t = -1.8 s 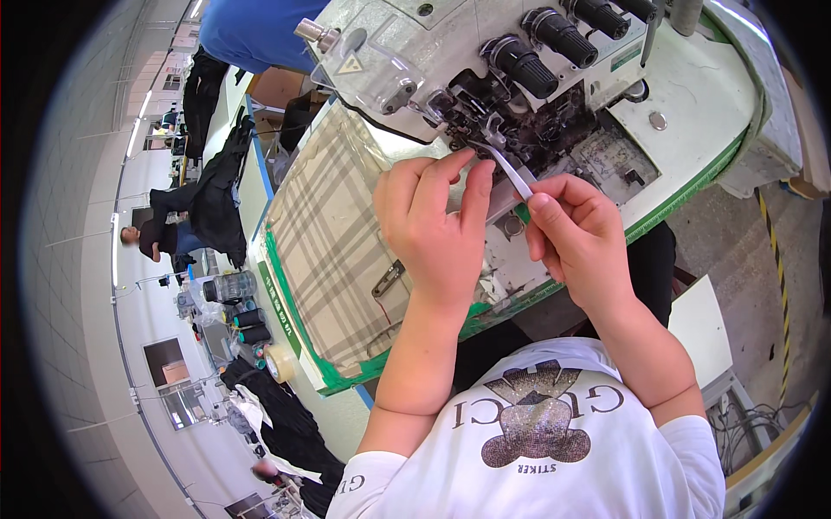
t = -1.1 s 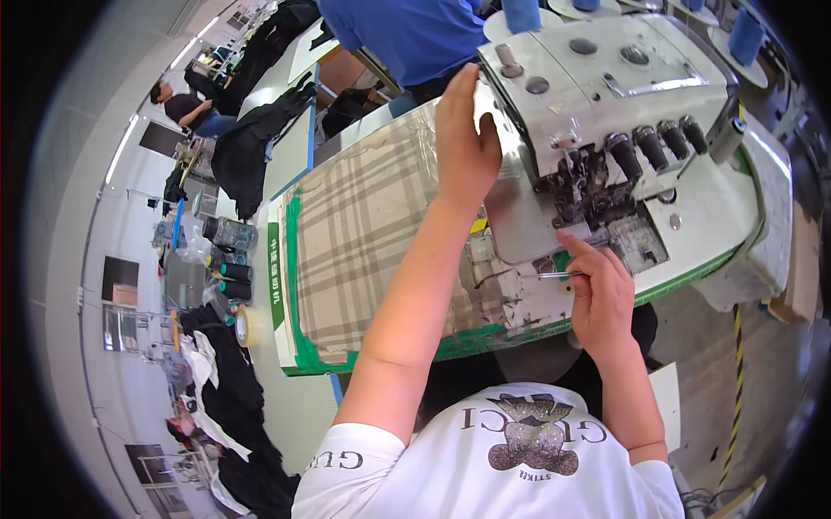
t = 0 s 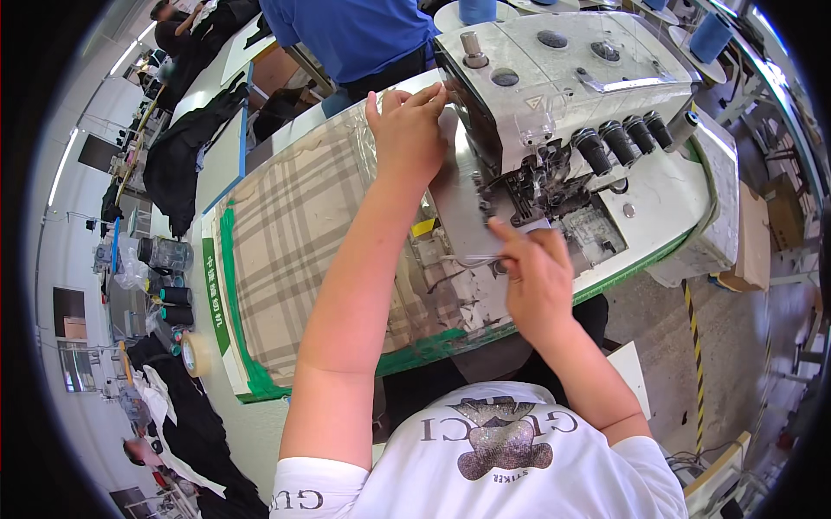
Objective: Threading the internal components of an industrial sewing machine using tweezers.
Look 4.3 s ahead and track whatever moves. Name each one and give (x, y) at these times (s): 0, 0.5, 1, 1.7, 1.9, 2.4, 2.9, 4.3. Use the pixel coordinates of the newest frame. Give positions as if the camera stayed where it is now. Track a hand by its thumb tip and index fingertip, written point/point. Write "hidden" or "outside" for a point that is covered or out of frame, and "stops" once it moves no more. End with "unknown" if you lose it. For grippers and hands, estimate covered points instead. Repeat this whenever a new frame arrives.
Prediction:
metal tweezers: (488, 262) (520, 311) (533, 222) (531, 228) (532, 229) (531, 228) (531, 229) (531, 217)
presser foot arm: (486, 197) (462, 168) stops
left hand: (440, 117)/(447, 94) (417, 142)/(440, 126) (508, 224)/(501, 218) (511, 195)/(504, 203) stops
right hand: (507, 256)/(507, 251) (538, 298)/(535, 301) (543, 239)/(533, 247) (540, 245)/(531, 249) (541, 247)/(533, 251) (540, 244)/(532, 248) (541, 244)/(532, 250) (543, 232)/(529, 240)

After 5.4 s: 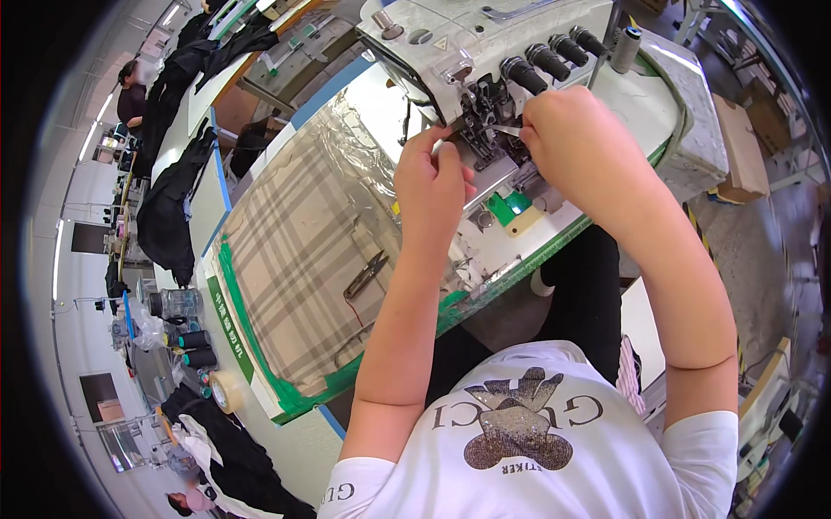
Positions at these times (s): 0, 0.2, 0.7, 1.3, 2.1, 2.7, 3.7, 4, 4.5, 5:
metal tweezers: (508, 130) (509, 132) (506, 125) (504, 125) (500, 151) (498, 146) (489, 130) (497, 136) (541, 176) (564, 200)
left hand: (451, 145)/(455, 140) (451, 143)/(454, 136) (444, 127)/(443, 130) (449, 127)/(453, 127) (448, 121)/(444, 129) (452, 123)/(450, 125) (453, 124)/(452, 123) (454, 122)/(452, 124) (453, 122)/(447, 121) (436, 143)/(431, 142)
right hand: (534, 134)/(546, 139) (532, 133)/(541, 136) (524, 122)/(533, 125) (542, 134)/(533, 125) (527, 195)/(530, 182) (525, 190)/(527, 178) (517, 179)/(518, 163) (521, 183)/(522, 166) (568, 222)/(573, 212) (577, 222)/(588, 226)

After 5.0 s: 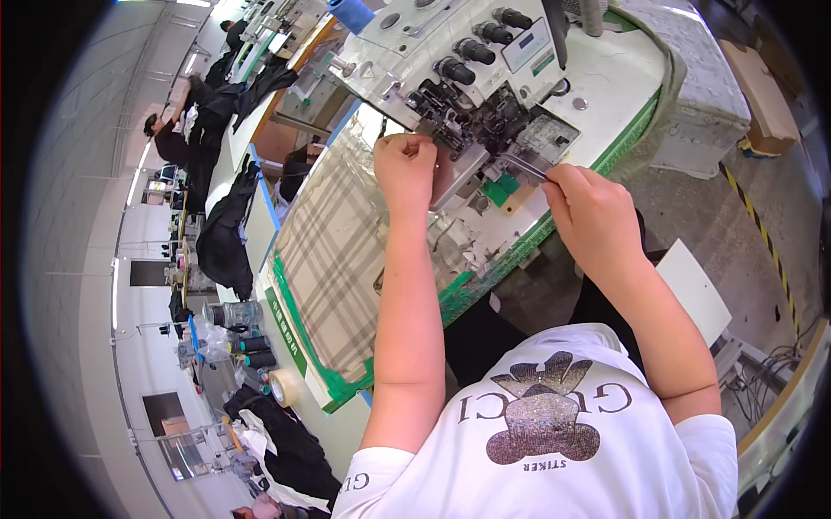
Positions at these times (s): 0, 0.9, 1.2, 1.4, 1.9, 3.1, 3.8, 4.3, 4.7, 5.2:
metal tweezers: (528, 169) (505, 152) (507, 160) (524, 157) (585, 152) (463, 143) (479, 125) (481, 129) (475, 157) (467, 156)
left hand: (426, 144)/(423, 144) (432, 140)/(431, 141) (434, 140)/(431, 140) (431, 141)/(429, 142) (432, 143)/(430, 145) (432, 141)/(430, 145) (425, 191)/(422, 187) (438, 244)/(433, 238) (477, 252)/(474, 246) (479, 232)/(473, 232)
right hand: (546, 187)/(559, 189) (521, 168)/(526, 165) (525, 172)/(526, 176) (539, 169)/(534, 175) (595, 167)/(593, 166) (481, 149)/(490, 148) (498, 135)/(506, 135) (498, 141)/(505, 139) (493, 171)/(500, 167) (481, 171)/(492, 172)

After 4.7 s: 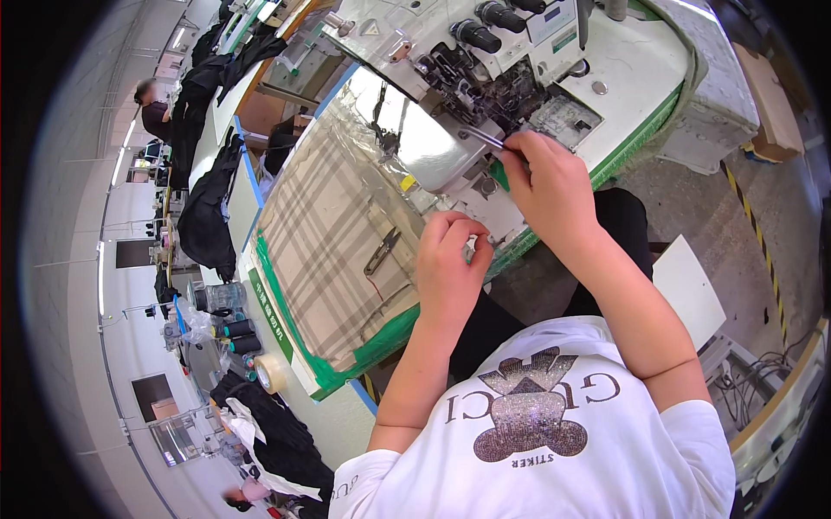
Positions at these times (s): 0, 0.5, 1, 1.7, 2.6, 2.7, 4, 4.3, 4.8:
metal tweezers: (487, 138) (476, 135) (484, 130) (488, 129) (506, 143) (508, 139) (480, 152) (496, 146) (505, 133)
left hand: (481, 241)/(478, 234) (487, 221)/(479, 220) (484, 221)/(477, 221) (463, 186)/(458, 189) (468, 138)/(468, 126) (468, 137)/(468, 125) (445, 140)/(453, 129) (448, 142)/(455, 129) (472, 140)/(458, 117)
right hand: (507, 154)/(514, 150) (492, 153)/(504, 155) (505, 163)/(506, 152) (510, 167)/(510, 156) (525, 172)/(533, 167) (526, 167)/(534, 162) (506, 178)/(511, 170) (515, 172)/(523, 167) (520, 156)/(529, 156)

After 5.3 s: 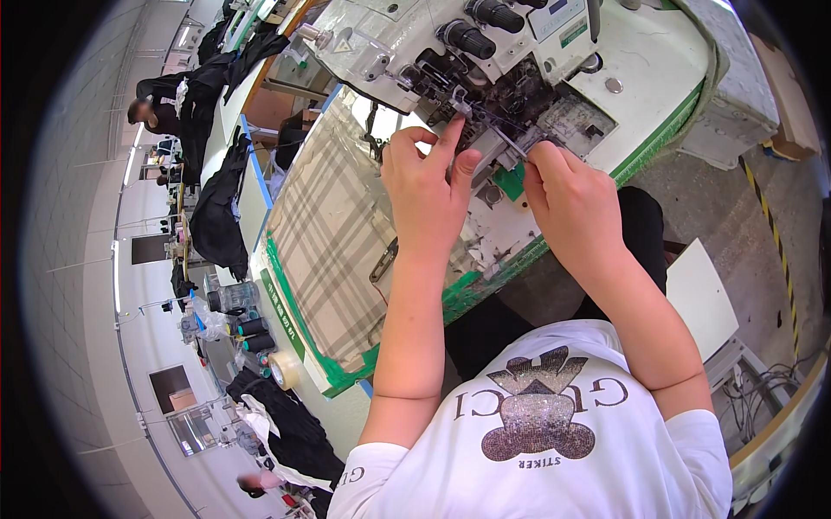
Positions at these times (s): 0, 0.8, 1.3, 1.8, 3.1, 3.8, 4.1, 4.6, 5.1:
metal tweezers: (512, 144) (521, 145) (511, 150) (472, 129) (465, 123) (463, 131) (461, 126) (457, 117) (466, 129)
left hand: (479, 151)/(463, 121) (487, 155)/(465, 122) (478, 155)/(460, 129) (451, 135)/(439, 122) (449, 140)/(442, 121) (437, 139)/(440, 128) (439, 140)/(439, 128) (438, 139)/(440, 126) (435, 131)/(433, 118)
right hand: (530, 172)/(543, 173) (536, 173)/(549, 175) (531, 180)/(541, 179) (499, 164)/(505, 157) (488, 162)/(494, 157) (490, 167)/(497, 165) (488, 163)/(491, 158) (484, 159)/(486, 152) (493, 154)/(500, 148)

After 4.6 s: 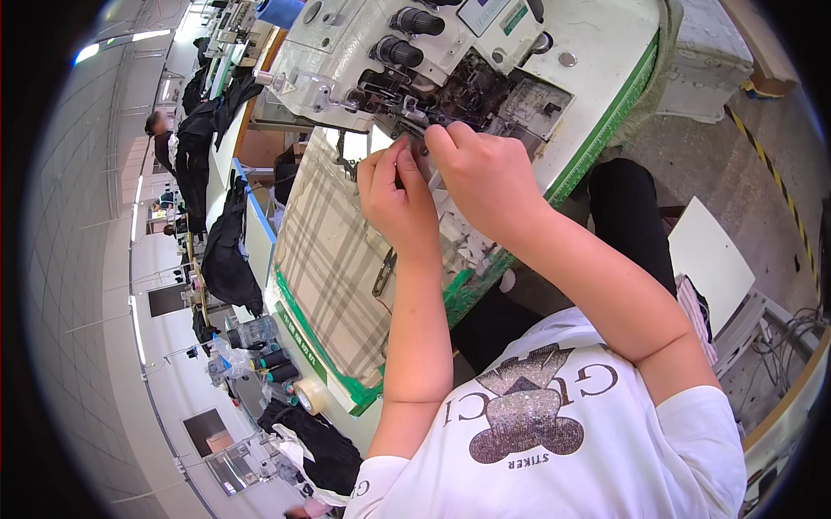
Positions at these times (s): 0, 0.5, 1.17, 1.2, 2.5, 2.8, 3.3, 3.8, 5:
metal tweezers: (414, 126) (425, 135) (417, 130) (418, 129) (420, 133) (416, 133) (425, 132) (420, 136) (423, 149)
left hand: (403, 150)/(404, 138) (398, 143)/(397, 131) (392, 134)/(391, 124) (391, 133)/(392, 124) (386, 136)/(391, 128) (384, 134)/(386, 126) (387, 136)/(391, 127) stops
right hand: (449, 160)/(448, 153) (455, 153)/(460, 146) (454, 168)/(452, 155) (453, 167)/(452, 155) (451, 163)/(458, 157) (447, 162)/(454, 155) (458, 162)/(462, 154) (449, 171)/(454, 160) (441, 162)/(439, 167)

